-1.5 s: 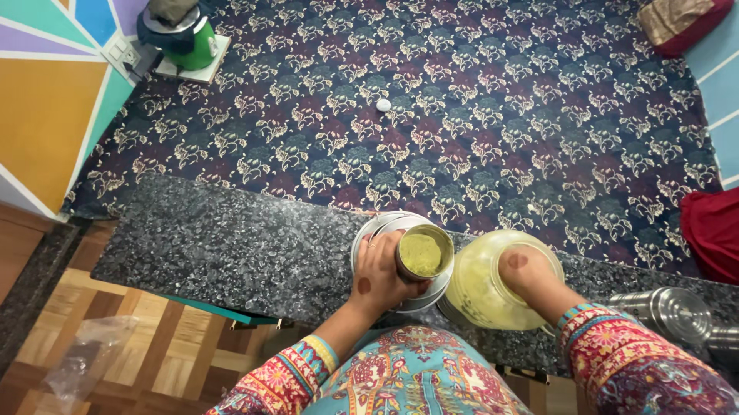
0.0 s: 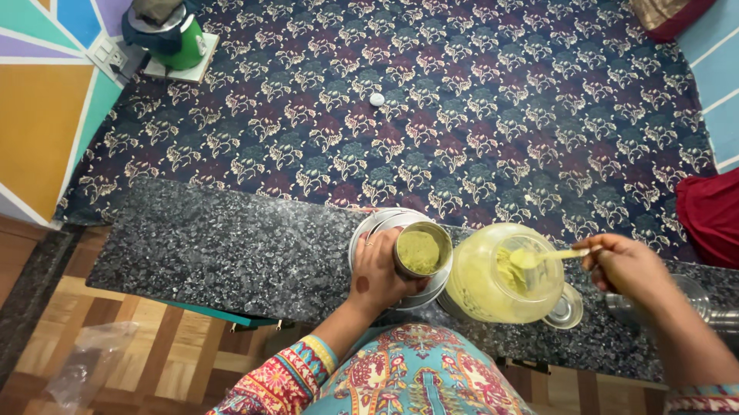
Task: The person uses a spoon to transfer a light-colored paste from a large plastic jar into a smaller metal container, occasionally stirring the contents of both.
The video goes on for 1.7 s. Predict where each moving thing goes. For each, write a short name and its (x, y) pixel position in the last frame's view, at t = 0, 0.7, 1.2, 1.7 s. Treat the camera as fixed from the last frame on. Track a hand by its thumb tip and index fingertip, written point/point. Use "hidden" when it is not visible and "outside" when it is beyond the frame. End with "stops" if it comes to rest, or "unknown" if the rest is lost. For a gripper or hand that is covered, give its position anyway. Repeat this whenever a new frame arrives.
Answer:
metal spoon: (552, 255) (453, 242) (546, 254) hidden
right hand: (598, 261)/(573, 251) (499, 262)/(483, 250) (584, 274)/(565, 256) (507, 257)/(517, 264)

